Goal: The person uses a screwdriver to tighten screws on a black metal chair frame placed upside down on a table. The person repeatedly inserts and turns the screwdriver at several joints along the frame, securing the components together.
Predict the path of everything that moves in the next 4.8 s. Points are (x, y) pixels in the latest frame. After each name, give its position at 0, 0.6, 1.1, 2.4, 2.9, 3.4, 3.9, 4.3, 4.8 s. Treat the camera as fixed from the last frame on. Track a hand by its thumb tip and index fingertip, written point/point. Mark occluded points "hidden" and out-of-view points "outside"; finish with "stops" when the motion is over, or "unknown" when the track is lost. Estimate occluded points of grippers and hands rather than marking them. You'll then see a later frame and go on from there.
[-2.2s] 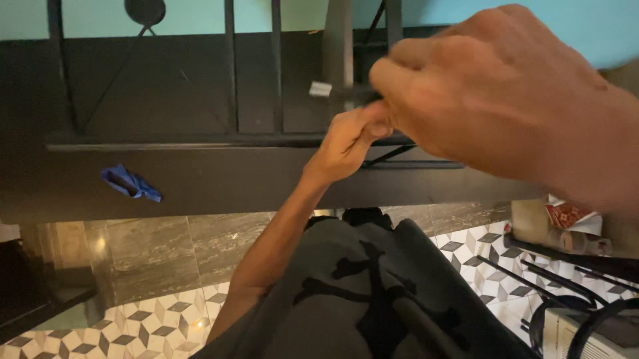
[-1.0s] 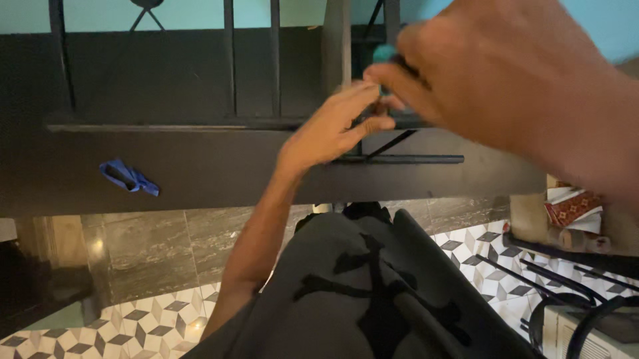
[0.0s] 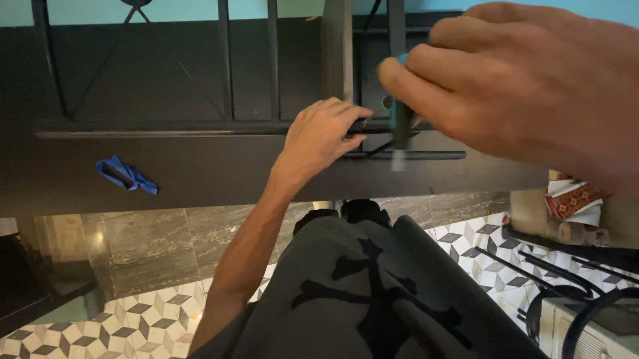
black and teal T-handle screwdriver: (400, 112) (383, 48) (395, 80) (365, 80) (368, 56) (369, 57) (393, 78) (378, 75) (383, 71)
left hand: (366, 138)/(368, 112) (374, 120)/(378, 101) (363, 117)/(375, 112) (360, 140)/(361, 109) (360, 140)/(360, 111) (359, 144)/(359, 117) (361, 141)/(362, 115) (361, 146)/(362, 120) (364, 146)/(362, 119)
right hand: (443, 104)/(408, 67) (403, 86)/(448, 68) (430, 71)/(391, 47) (408, 98)/(412, 67) (459, 85)/(379, 70) (440, 76)/(385, 71) (431, 101)/(373, 81) (455, 85)/(371, 75) (387, 99)/(430, 88)

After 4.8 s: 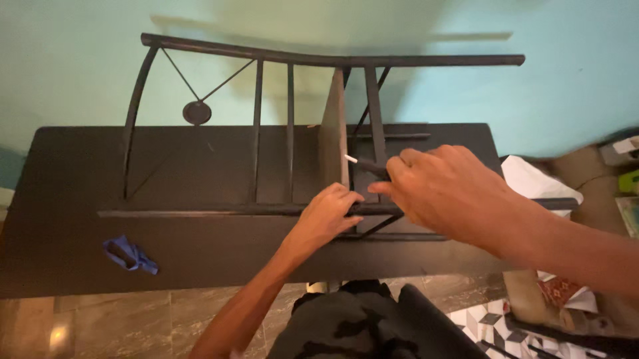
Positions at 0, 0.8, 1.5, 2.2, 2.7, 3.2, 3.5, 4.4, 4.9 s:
black and teal T-handle screwdriver: (374, 170) (379, 186) (370, 169) (362, 174) (358, 149) (357, 142) (372, 175) (390, 182) (372, 173)
left hand: (361, 221)/(359, 198) (365, 214)/(363, 205) (362, 212)/(362, 201) (364, 212)/(364, 198) (361, 204)/(363, 197) (360, 205)/(360, 199) (356, 205)/(361, 197) (355, 213)/(357, 192) (356, 216)/(357, 194)
right hand: (379, 190)/(410, 182) (412, 176)/(381, 161) (442, 182)/(366, 177) (375, 209)/(359, 158) (427, 167)/(375, 168) (403, 162)/(366, 163) (382, 189)/(390, 169) (431, 185)/(370, 163) (395, 196)/(403, 177)

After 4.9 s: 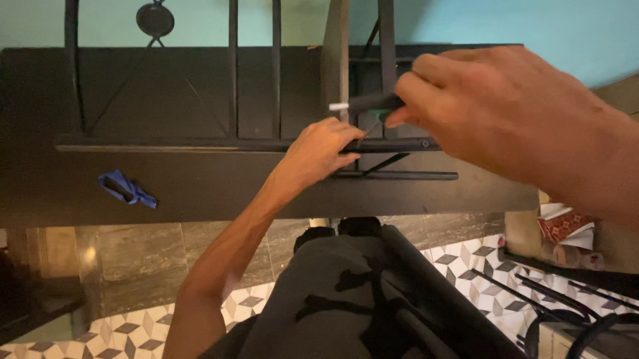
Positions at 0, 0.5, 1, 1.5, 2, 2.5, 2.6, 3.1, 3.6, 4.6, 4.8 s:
black and teal T-handle screwdriver: (377, 104) (363, 82) (350, 71) (370, 116) (385, 96) (377, 106) (395, 146) (357, 97) (378, 115) (377, 103) (392, 92)
left hand: (357, 160)/(360, 136) (358, 143)/(357, 132) (359, 149)/(357, 140) (360, 152)/(362, 141) (358, 145)/(361, 134) (357, 147)/(360, 134) (357, 147)/(361, 135) (358, 147)/(361, 134) (363, 140)/(368, 128) stops
right hand: (403, 133)/(415, 110) (401, 116)/(401, 92) (428, 83)/(362, 87) (394, 120)/(364, 85) (437, 132)/(379, 112) (447, 110)/(372, 103) (438, 113)/(375, 98) (379, 129)/(363, 77) (408, 140)/(347, 92) (393, 129)/(422, 97) (387, 117)/(438, 109)

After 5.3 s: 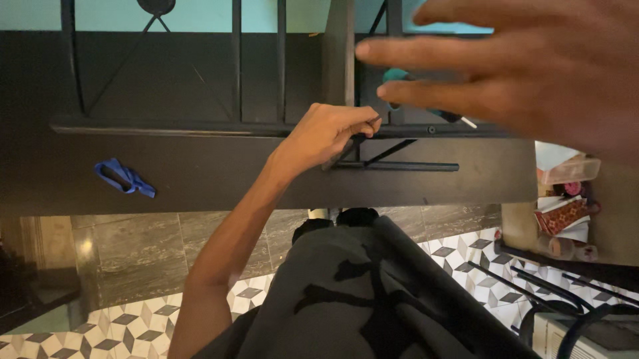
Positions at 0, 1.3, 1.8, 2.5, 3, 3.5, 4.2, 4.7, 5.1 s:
black and teal T-handle screwdriver: (411, 88) (402, 93) (396, 98) (396, 83) (414, 103) (384, 108) (426, 56) (462, 138) (455, 144)
left hand: (371, 128)/(371, 126) (370, 124)/(376, 119) (368, 127)/(376, 125) (362, 123)/(372, 122) (364, 122)/(371, 124) (357, 124)/(365, 123) (309, 142)/(323, 144) (312, 135)/(317, 127) (314, 137)/(318, 129)
right hand: (469, 104)/(387, 90) (454, 50)/(376, 51) (428, 100)/(419, 63) (399, 112)/(449, 101) (459, 100)/(382, 85) (424, 118)/(394, 79) (437, 105)/(446, 59) (439, 147)/(452, 138) (436, 146)/(449, 143)

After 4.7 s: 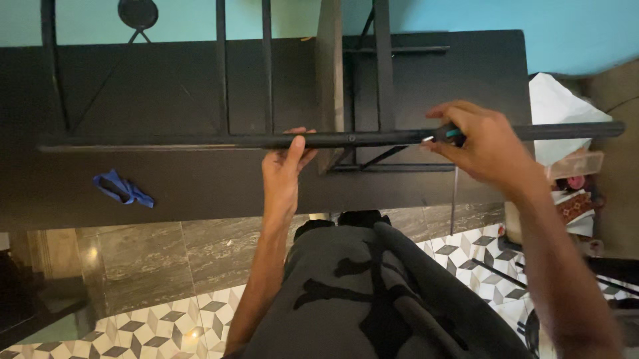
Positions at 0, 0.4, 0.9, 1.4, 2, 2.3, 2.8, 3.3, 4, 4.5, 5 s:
black and teal T-handle screwdriver: (449, 136) (443, 142) (441, 142) (444, 141) (446, 138) (444, 138) (444, 138) (448, 134) (435, 145) (362, 149) (489, 114)
left hand: (299, 138)/(304, 130) (300, 140)/(305, 132) (293, 142)/(297, 131) (248, 135)/(248, 121) (249, 137)/(253, 132) (208, 133)/(184, 114) (197, 135)/(175, 115) (289, 144)/(283, 119) (328, 146)/(323, 125) (340, 144)/(332, 117) (339, 167)/(335, 163)
right hand: (427, 145)/(439, 136) (424, 144)/(438, 141) (424, 147)/(436, 142) (424, 145)/(434, 139) (424, 147)/(442, 142) (421, 145)/(441, 140) (420, 145)/(436, 135) (423, 139)/(432, 126) (396, 138)/(421, 143) (346, 139)/(357, 134) (456, 103)/(486, 110)

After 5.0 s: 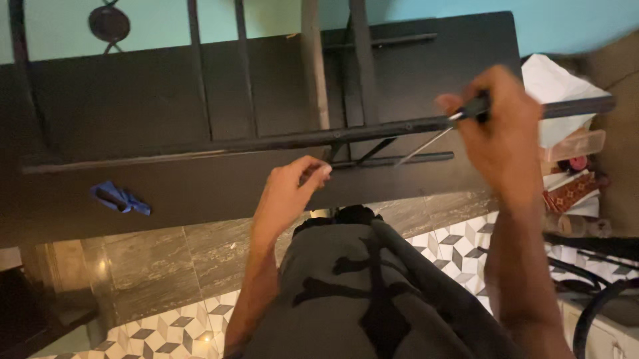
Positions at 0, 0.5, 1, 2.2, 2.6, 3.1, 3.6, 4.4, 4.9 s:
black and teal T-handle screwdriver: (474, 107) (506, 93) (516, 85) (498, 86) (510, 69) (495, 83) (484, 66) (494, 91) (502, 79)
left hand: (330, 170)/(326, 166) (413, 130)/(423, 115) (418, 126)/(425, 117) (420, 122)/(425, 106) (423, 120)/(428, 109) (418, 124)/(422, 114) (411, 126)/(416, 118) (416, 127)/(420, 120) (412, 131)/(417, 121)
right hand: (440, 98)/(471, 103) (484, 53)/(511, 69) (480, 46)/(513, 58) (467, 75)/(467, 44) (505, 79)/(496, 23) (482, 109)/(478, 18) (493, 120)/(466, 17) (511, 98)/(453, 93) (486, 124)/(515, 71)

